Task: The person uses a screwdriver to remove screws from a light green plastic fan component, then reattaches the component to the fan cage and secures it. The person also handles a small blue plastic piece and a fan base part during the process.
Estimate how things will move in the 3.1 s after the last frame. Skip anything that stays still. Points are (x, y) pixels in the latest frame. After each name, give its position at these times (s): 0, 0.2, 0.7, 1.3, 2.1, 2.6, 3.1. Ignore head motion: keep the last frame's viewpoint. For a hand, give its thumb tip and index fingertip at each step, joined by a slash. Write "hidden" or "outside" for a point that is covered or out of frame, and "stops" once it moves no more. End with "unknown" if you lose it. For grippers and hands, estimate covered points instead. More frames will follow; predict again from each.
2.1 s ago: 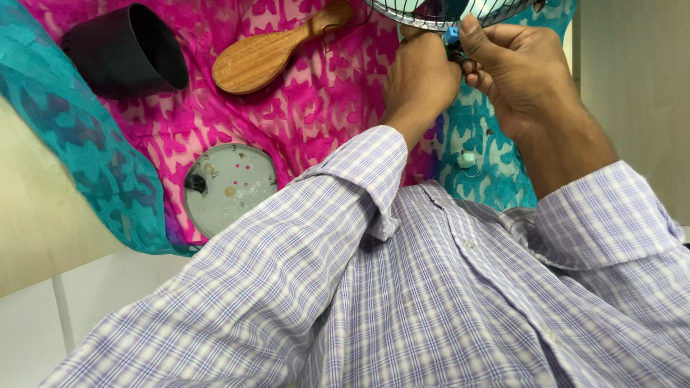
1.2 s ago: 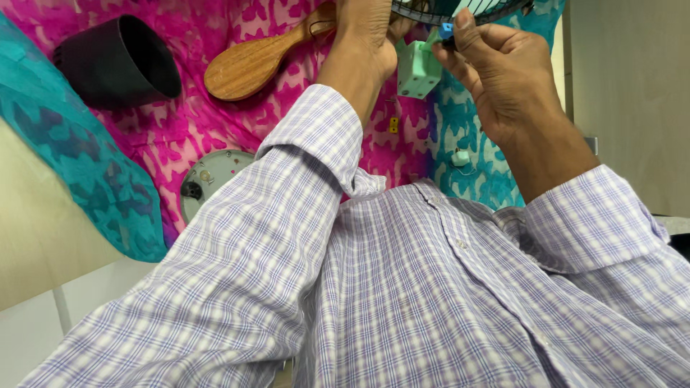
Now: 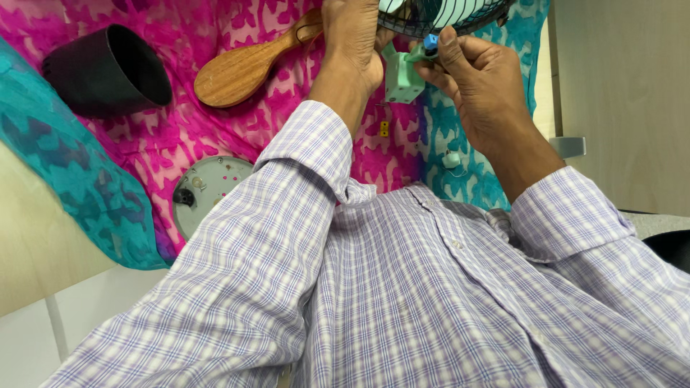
light green fan with black wire cage: (433, 15) (437, 16) (435, 21) (433, 18) (435, 5) outside outside
small blue plastic piece: (430, 43) (430, 47) (433, 46) (431, 46) (430, 51) (418, 62) (415, 46)
right hand: (446, 37)/(429, 64) (443, 39)/(431, 69) (442, 39)/(430, 59) (441, 37)/(433, 53) (441, 41)/(447, 43) (428, 49)/(443, 33) (424, 34)/(430, 25)

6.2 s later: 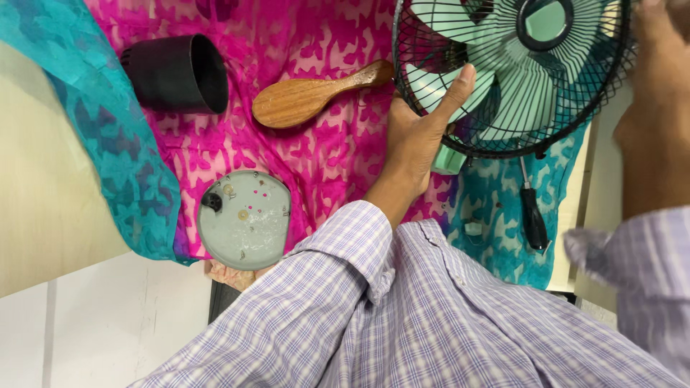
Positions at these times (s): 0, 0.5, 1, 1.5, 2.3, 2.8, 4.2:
light green fan with black wire cage: (512, 67) (508, 64) (498, 98) (498, 108) (492, 108) (487, 102) (493, 68)
left hand: (469, 79)/(459, 71) (470, 63)/(452, 64) (419, 152)/(407, 148) (332, 194)/(326, 192) (291, 193)/(281, 185) (249, 196)/(240, 190) unknown

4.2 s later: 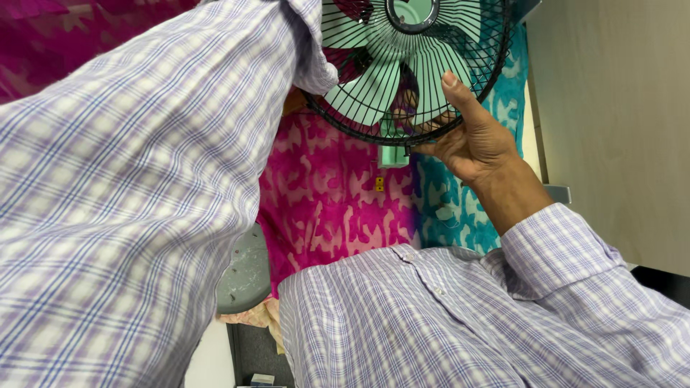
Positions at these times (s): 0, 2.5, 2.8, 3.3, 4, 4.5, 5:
light green fan with black wire cage: (410, 59) (418, 52) (411, 60) (405, 67) (389, 67) (397, 82) (369, 99)
right hand: (445, 82)/(434, 89) (460, 78)/(442, 87) (456, 80)/(438, 81) (482, 96)/(464, 96) (478, 138)/(434, 140) (397, 203)/(413, 163) (528, 117)/(460, 114)

